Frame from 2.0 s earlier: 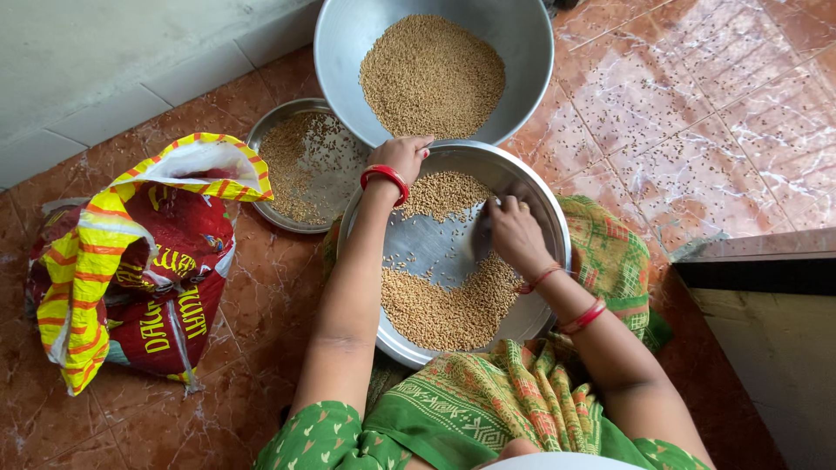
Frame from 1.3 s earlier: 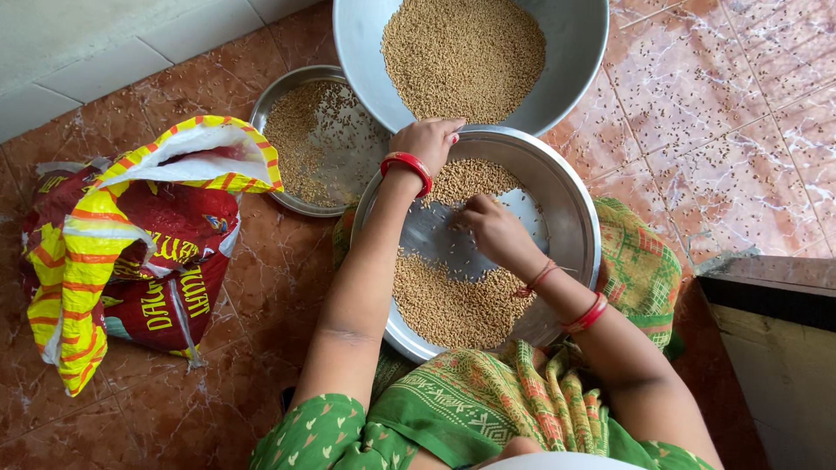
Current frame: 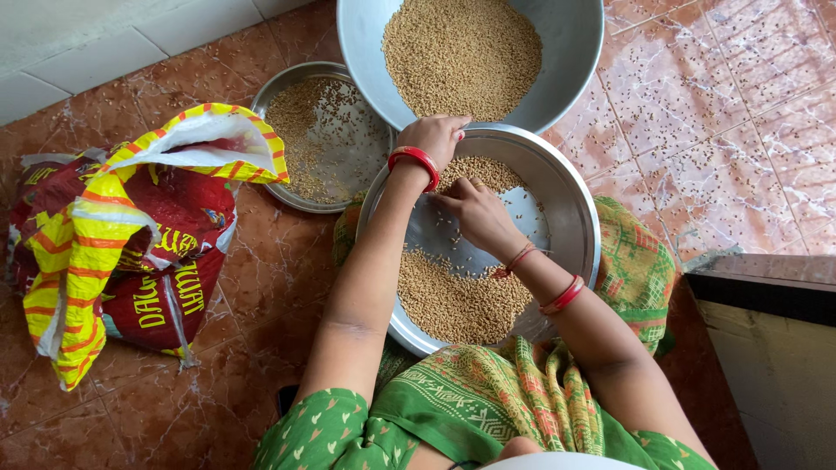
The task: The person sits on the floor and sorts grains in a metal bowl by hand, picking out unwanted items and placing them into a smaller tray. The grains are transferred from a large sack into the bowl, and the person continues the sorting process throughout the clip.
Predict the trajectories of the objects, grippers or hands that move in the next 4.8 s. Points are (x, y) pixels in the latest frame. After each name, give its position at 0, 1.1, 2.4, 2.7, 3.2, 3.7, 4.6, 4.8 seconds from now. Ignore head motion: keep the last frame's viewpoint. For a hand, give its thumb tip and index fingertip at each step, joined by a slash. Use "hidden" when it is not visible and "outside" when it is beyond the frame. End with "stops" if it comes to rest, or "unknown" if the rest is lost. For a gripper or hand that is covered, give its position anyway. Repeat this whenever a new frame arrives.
right hand: (465, 213)/(435, 202) (476, 210)/(480, 202) (479, 232)/(481, 227) (511, 210)/(513, 209) (478, 230)/(477, 224) (474, 240)/(477, 237) (554, 199)/(551, 197) (513, 231)/(493, 221)

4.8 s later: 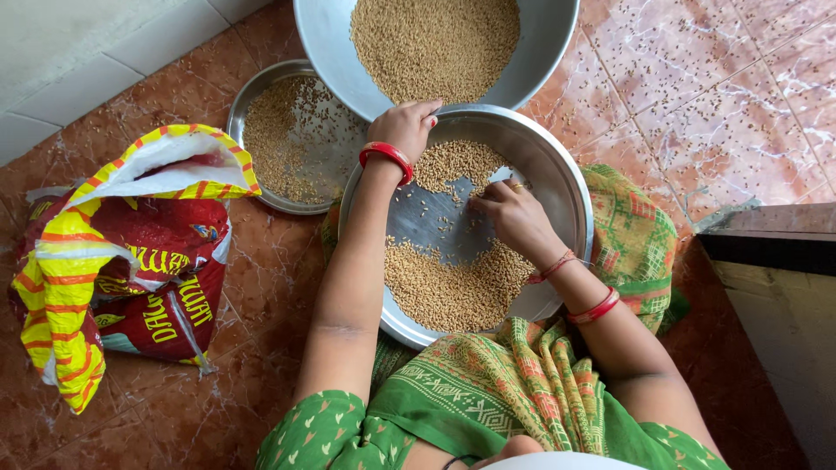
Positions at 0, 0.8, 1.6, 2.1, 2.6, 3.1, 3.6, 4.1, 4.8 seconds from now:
shallow steel pan with grains: (465, 228) (461, 231) (453, 234) (460, 246) (450, 224) (455, 227) stops
left hand: (430, 116)/(439, 102) (429, 119)/(438, 105) outside (141, 379)/(142, 413) (443, 106)/(423, 109) (434, 110)/(429, 117) stops
right hand: (496, 213)/(474, 204) (482, 217)/(484, 213) (543, 164)/(554, 148) (540, 176)/(549, 155) (546, 178)/(561, 149) (466, 241)/(447, 216) (501, 243)/(475, 236) (474, 270)/(450, 253) (539, 200)/(533, 179)

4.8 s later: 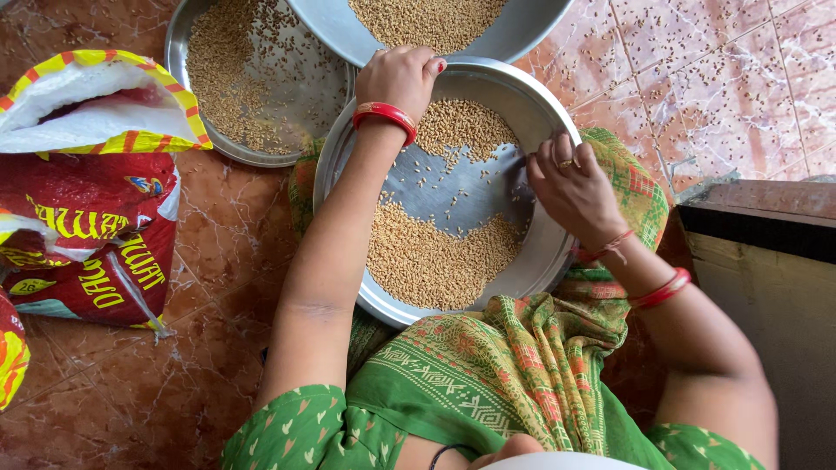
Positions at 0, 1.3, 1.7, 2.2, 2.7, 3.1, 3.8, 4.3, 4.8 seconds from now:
right hand: (544, 174)/(541, 149) (444, 198)/(417, 172) (514, 249)/(484, 230) (526, 202)/(511, 166) (441, 205)/(437, 197) (439, 195)/(444, 190) (441, 184)/(445, 177) (430, 207)/(428, 202) (426, 193)/(420, 185)

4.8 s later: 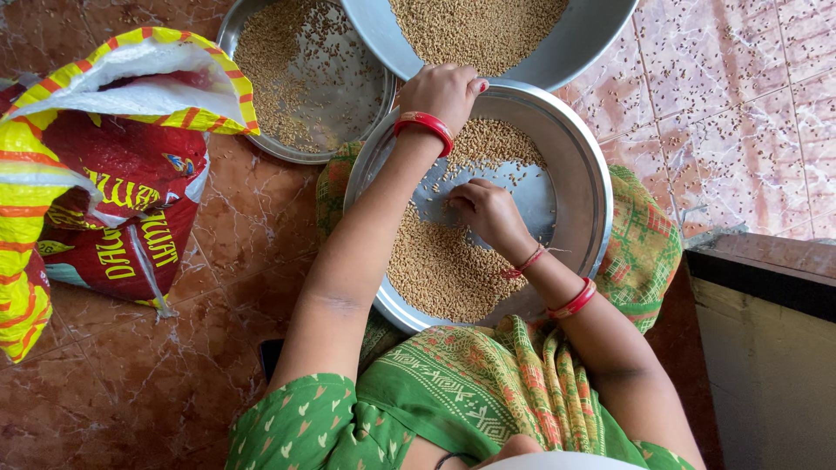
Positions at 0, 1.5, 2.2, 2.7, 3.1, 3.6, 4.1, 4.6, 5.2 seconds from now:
right hand: (458, 204)/(452, 195) (488, 225)/(476, 213) (450, 226)/(425, 200) (517, 203)/(510, 200) (603, 179)/(606, 167) (488, 176)/(486, 172) (480, 179)/(480, 177) (470, 202)/(465, 192) (466, 202)/(469, 198)

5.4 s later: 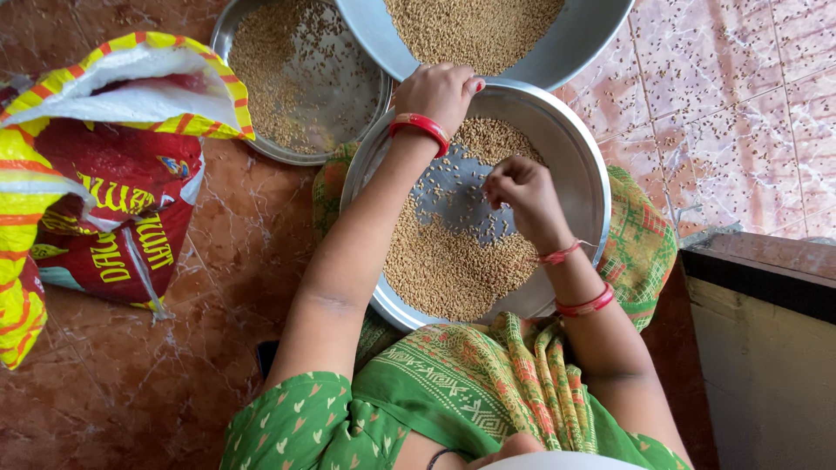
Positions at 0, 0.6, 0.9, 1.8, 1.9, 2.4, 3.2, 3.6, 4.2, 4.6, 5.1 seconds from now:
right hand: (492, 183)/(489, 184) (471, 204)/(473, 201) (498, 186)/(497, 183) (491, 195)/(490, 194) (487, 198)/(483, 196) (459, 210)/(465, 207) (428, 210)/(426, 202) (431, 209)/(433, 202) (437, 195)/(428, 185) (431, 202)/(423, 190) (474, 179)/(465, 178)

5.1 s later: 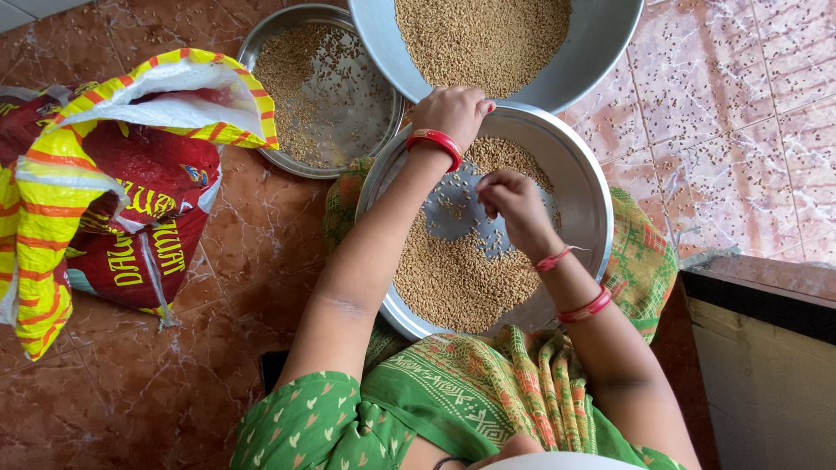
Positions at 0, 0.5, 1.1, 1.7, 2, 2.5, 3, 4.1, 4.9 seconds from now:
shallow steel pan with grains: (483, 226) (482, 225) (477, 225) (472, 227) (464, 223) (483, 224) stops
left hand: (491, 101)/(479, 103) (488, 101)/(475, 106) (486, 96)/(472, 100) (475, 98)/(466, 92) (492, 137)/(493, 118) (469, 208)/(464, 205) (481, 221)/(486, 217) (467, 234)/(464, 227) (437, 244)/(440, 245)
right hand: (484, 192)/(476, 191) (434, 208)/(434, 200) (693, 145)/(698, 145) (574, 173)/(568, 160) (568, 170)/(568, 173) (573, 171)/(579, 179) stops

